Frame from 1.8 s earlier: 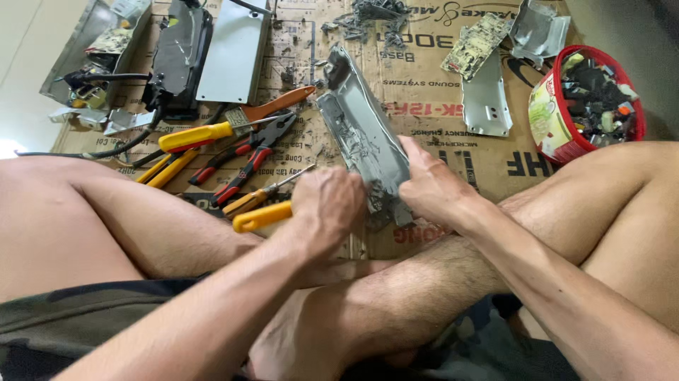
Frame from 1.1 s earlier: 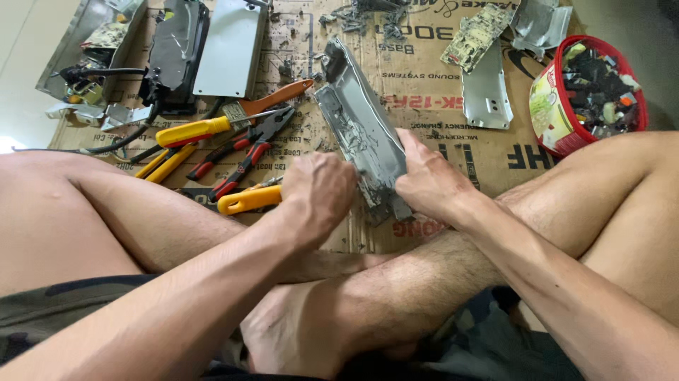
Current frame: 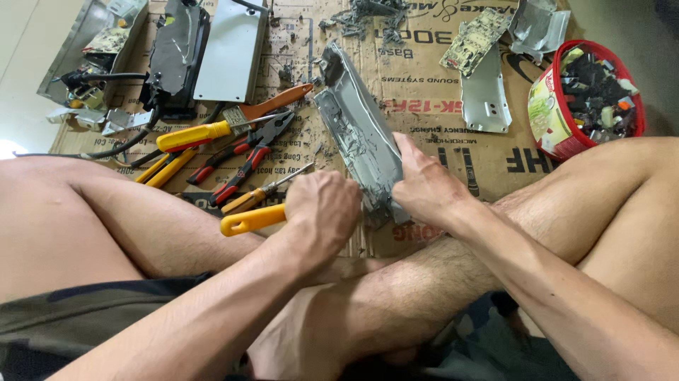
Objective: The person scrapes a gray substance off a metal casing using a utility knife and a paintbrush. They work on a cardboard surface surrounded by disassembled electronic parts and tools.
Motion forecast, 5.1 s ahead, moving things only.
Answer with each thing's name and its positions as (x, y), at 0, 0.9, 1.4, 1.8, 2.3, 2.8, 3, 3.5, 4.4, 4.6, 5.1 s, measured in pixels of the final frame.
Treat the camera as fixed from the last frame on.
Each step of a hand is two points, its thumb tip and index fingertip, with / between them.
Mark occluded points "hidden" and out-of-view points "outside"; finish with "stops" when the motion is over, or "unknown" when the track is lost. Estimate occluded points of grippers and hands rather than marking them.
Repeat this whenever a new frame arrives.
gray metal casing: (359, 132) (356, 129) (361, 128) (359, 130) (356, 138) (379, 117) (376, 120) (379, 118) (373, 118) (371, 127) (372, 127)
yellow-handled knife with long blade: (282, 214) (296, 218) (248, 191) (222, 169) stops
small amber-handled screwdriver: (262, 192) (262, 192) (262, 192) (262, 192) (347, 202) (314, 178) (295, 184) stops
orange-handled paintbrush: (260, 109) (260, 109) (260, 109) (260, 109) (260, 109) (260, 109) (260, 109) (281, 97) (318, 130) (352, 140) (320, 125)
left hand: (343, 205)/(321, 214) (347, 207)/(330, 220) (314, 170)/(304, 186) (279, 189)/(274, 176) (330, 206)/(340, 200) (306, 185)/(304, 183) (275, 155)/(266, 150) (283, 116)/(275, 109) (317, 121)/(316, 121) (333, 127)/(335, 129) (310, 108)/(319, 116)
right hand: (410, 196)/(395, 142) (408, 190)/(396, 140) (411, 173)/(402, 134) (418, 184)/(402, 133) (421, 193)/(396, 147) (426, 162)/(413, 132) (423, 165)/(412, 134) (419, 164)/(410, 139) (413, 175)/(406, 150) stops

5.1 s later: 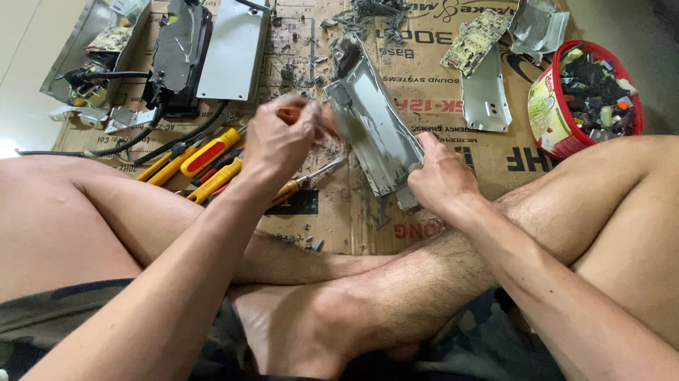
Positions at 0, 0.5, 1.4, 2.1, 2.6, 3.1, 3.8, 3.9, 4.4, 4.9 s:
gray metal casing: (375, 125) (377, 126) (397, 114) (390, 130) (358, 149) (366, 149) (395, 123) (392, 131) (372, 127) (374, 122)
small amber-handled screwdriver: (297, 184) (297, 184) (297, 184) (297, 184) (297, 184) (297, 184) (297, 184) (290, 178) (255, 149) (266, 167)
orange-handled paintbrush: (324, 122) (315, 89) (292, 112) (274, 101) stops
left hand: (313, 106)/(322, 113) (315, 81)/(319, 86) (301, 197)/(291, 191) (250, 170)/(242, 149) (253, 163)/(240, 150) (249, 161)/(241, 155) (264, 173)/(251, 153) (254, 164)/(239, 146) (259, 153)/(260, 161) (265, 175)/(256, 170)
right hand: (418, 175)/(410, 150) (421, 184)/(408, 161) (413, 138)/(415, 154) (394, 182)/(401, 182) (400, 161)/(388, 136) (355, 169)/(387, 211) (428, 160)/(425, 143) (426, 163)/(417, 143) (418, 159)/(413, 142) (425, 152)/(419, 139)

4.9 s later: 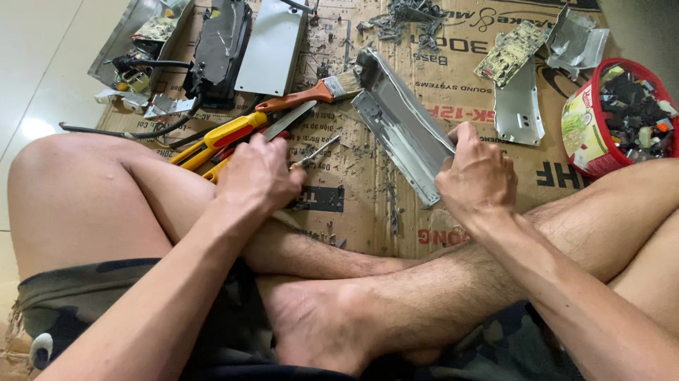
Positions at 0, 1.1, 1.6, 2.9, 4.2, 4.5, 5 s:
yellow and black utility knife: (194, 155) (201, 148) (224, 114) (317, 201) (327, 215) (325, 205) (328, 213)
left hand: (295, 171)/(285, 165) (200, 160)/(206, 136) (239, 133)/(224, 114) (377, 182)/(367, 197) (389, 212)/(378, 216) (378, 185)/(374, 199) (386, 174)/(376, 194)
right hand: (456, 160)/(451, 147) (459, 166)/(450, 149) (469, 166)/(455, 140) (459, 168)/(450, 151) (458, 168)/(446, 147) (455, 169)/(446, 151) (459, 163)/(450, 149)

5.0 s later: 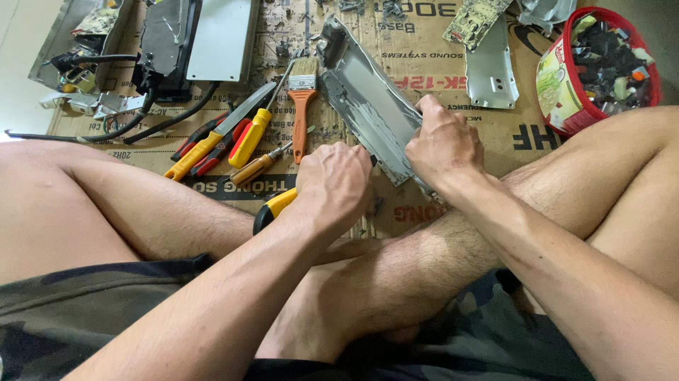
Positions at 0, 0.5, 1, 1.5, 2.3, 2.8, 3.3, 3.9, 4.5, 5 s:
yellow and black utility knife: (296, 198) (350, 235) (317, 194) (335, 175) (292, 181) (298, 195) (300, 200) (300, 201) (299, 206) (302, 208)
left hand: (357, 151)/(350, 173) (386, 189)/(385, 202) (357, 177)/(349, 191) (357, 177)/(348, 188) (353, 163)/(349, 175) (371, 183)/(361, 201) (363, 169)/(355, 182) (356, 158)/(356, 171) (361, 173)/(356, 181) (366, 174)/(354, 187)

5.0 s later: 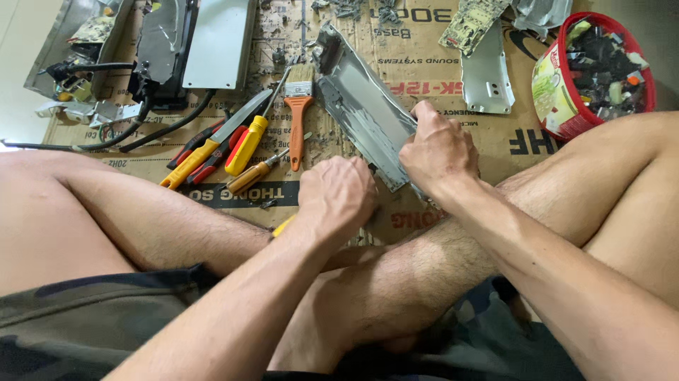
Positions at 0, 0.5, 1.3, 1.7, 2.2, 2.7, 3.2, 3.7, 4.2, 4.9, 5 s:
left hand: (362, 180)/(351, 193) (361, 175)/(354, 193) (358, 175)/(355, 179) (352, 173)/(355, 175) (361, 180)/(353, 186) (358, 179)/(356, 185) (354, 182)/(356, 187) (360, 176)/(351, 182) (348, 169)/(349, 174) (358, 174)/(356, 184) (361, 180)/(358, 192)

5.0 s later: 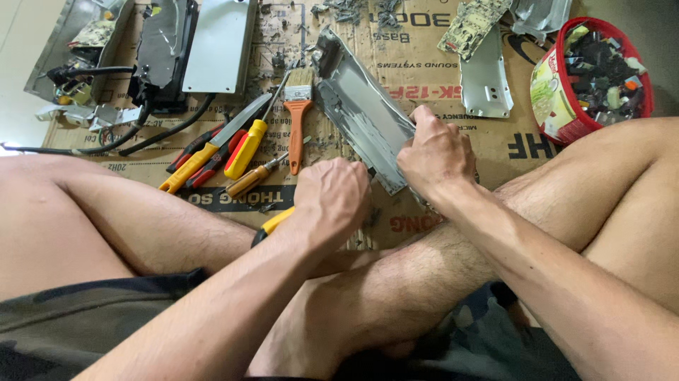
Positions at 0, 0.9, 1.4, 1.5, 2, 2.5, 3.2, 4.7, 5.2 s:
small amber-handled screwdriver: (263, 170) (263, 170) (263, 170) (263, 170) (263, 170) hidden hidden (371, 190) (388, 182)
yellow and black utility knife: (293, 212) (296, 208) (308, 221) (307, 218) (300, 220) (233, 185) (215, 165) stops
left hand: (360, 184)/(357, 196) (353, 171)/(356, 185) (367, 182)/(358, 194) (361, 186)/(353, 205) (372, 185)/(361, 202) (304, 138)/(302, 145) (280, 177)/(273, 162) (349, 190)/(345, 202) (361, 192)/(354, 210)
right hand: (421, 148)/(412, 131) (421, 148)/(413, 130) (426, 176)/(396, 125) (434, 182)/(401, 118) (428, 169)/(397, 133) (423, 177)/(398, 145) (417, 144)/(412, 137) (413, 161)/(402, 130) (411, 163)/(400, 136)

